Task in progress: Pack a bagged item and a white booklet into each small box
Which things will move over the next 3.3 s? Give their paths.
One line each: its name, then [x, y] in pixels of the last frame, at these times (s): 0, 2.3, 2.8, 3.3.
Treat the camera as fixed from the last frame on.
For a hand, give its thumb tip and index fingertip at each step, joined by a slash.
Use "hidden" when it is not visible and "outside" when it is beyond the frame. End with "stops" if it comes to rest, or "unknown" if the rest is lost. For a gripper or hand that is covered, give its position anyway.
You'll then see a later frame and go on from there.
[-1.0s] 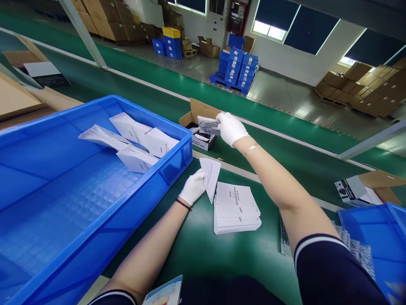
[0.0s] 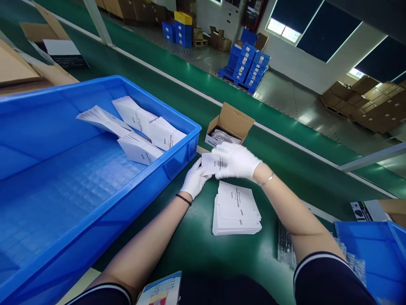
white booklet: [213, 164] [272, 163] stops
white booklet: [237, 200] hidden hidden [222, 171]
bubble-wrap bagged item: hidden [290, 233] [289, 226] [297, 226]
right hand: [216, 166]/[213, 154] [287, 238]/[298, 240] [286, 239]/[288, 244] [295, 227]/[295, 216]

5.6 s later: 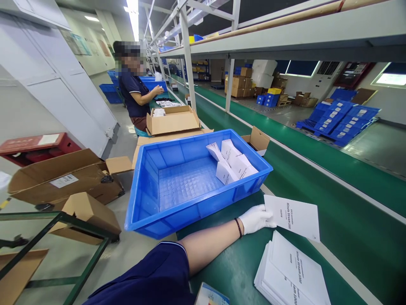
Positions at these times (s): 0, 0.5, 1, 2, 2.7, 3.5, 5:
white booklet: [292, 217] [288, 217] [285, 215] [275, 219] [286, 210] [315, 200] [383, 254]
bubble-wrap bagged item: hidden hidden hidden [287, 164] [290, 185] hidden hidden
white booklet: [298, 269] [298, 269] [298, 269] [298, 269] [298, 269] [298, 269] [283, 204]
left hand: [275, 216]/[279, 210] [276, 215]/[277, 210] [277, 216]/[279, 209] [271, 214]/[274, 213] [272, 206]/[270, 196] [270, 204]/[272, 200] [277, 214]/[279, 207]

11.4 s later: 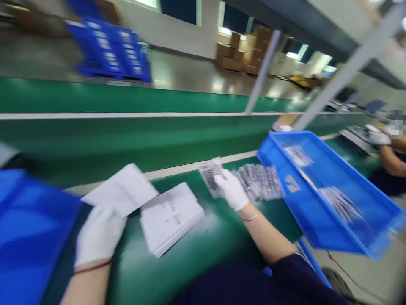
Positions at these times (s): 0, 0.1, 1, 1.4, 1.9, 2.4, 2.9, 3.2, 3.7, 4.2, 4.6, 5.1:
white booklet: hidden hidden [106, 199] [106, 199] [96, 206] [90, 205] [80, 205] [94, 145] [163, 149] stops
bubble-wrap bagged item: [213, 177] [205, 168] [181, 175] [184, 175] [84, 163] [60, 161] [71, 160] hidden hidden hidden hidden hidden
white booklet: [170, 210] [170, 210] [170, 210] [170, 210] [170, 210] [170, 210] [170, 210] [170, 210] [170, 210] [167, 206] [167, 204] [144, 195]
right hand: [212, 175]/[209, 171] [206, 169]/[204, 162] [188, 174]/[189, 171] [189, 174]/[191, 168] [105, 155]/[89, 150] [68, 157]/[71, 155] [93, 202]/[76, 190] [101, 157]/[90, 151] [153, 213]/[142, 202] [177, 214]/[158, 204] [178, 207]/[160, 204] [153, 201]/[139, 198]

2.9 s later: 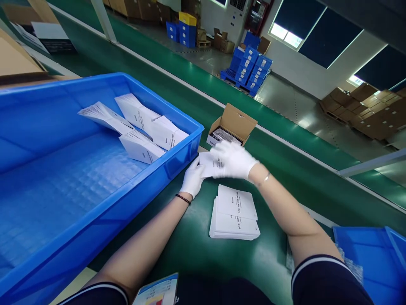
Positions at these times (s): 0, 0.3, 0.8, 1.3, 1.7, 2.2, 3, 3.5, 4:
white booklet: [211, 164] [236, 134] [272, 165] stops
white booklet: [236, 203] [236, 203] [236, 203] [234, 202] [234, 200] [231, 183] [221, 171] stops
bubble-wrap bagged item: hidden hidden hidden hidden hidden [305, 247] [307, 246] [309, 218] [291, 219]
left hand: [207, 164]/[205, 154] [203, 161]/[206, 157] [212, 166]/[214, 162] [223, 177]/[225, 172] [227, 187]/[231, 183] [226, 180]/[224, 168] [219, 177]/[220, 170] [219, 176]/[220, 167] [217, 174]/[218, 168]
right hand: [213, 166]/[211, 153] [233, 143]/[229, 135] [233, 203]/[227, 187] [245, 219]/[233, 196] [246, 214]/[233, 198] [240, 195]/[232, 184] [303, 246]/[309, 255] [310, 229]/[307, 216] [289, 220]/[282, 211]

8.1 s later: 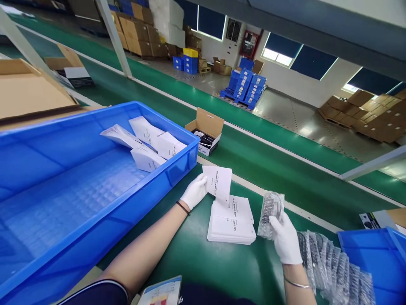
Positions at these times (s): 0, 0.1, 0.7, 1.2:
white booklet: [218, 181] [218, 181] [206, 159] [219, 165]
bubble-wrap bagged item: [271, 214] [269, 205] [212, 128] [216, 145]
right hand: [271, 213]/[271, 205] [270, 206]/[270, 199] [219, 131]/[217, 127] [217, 150]/[219, 148]

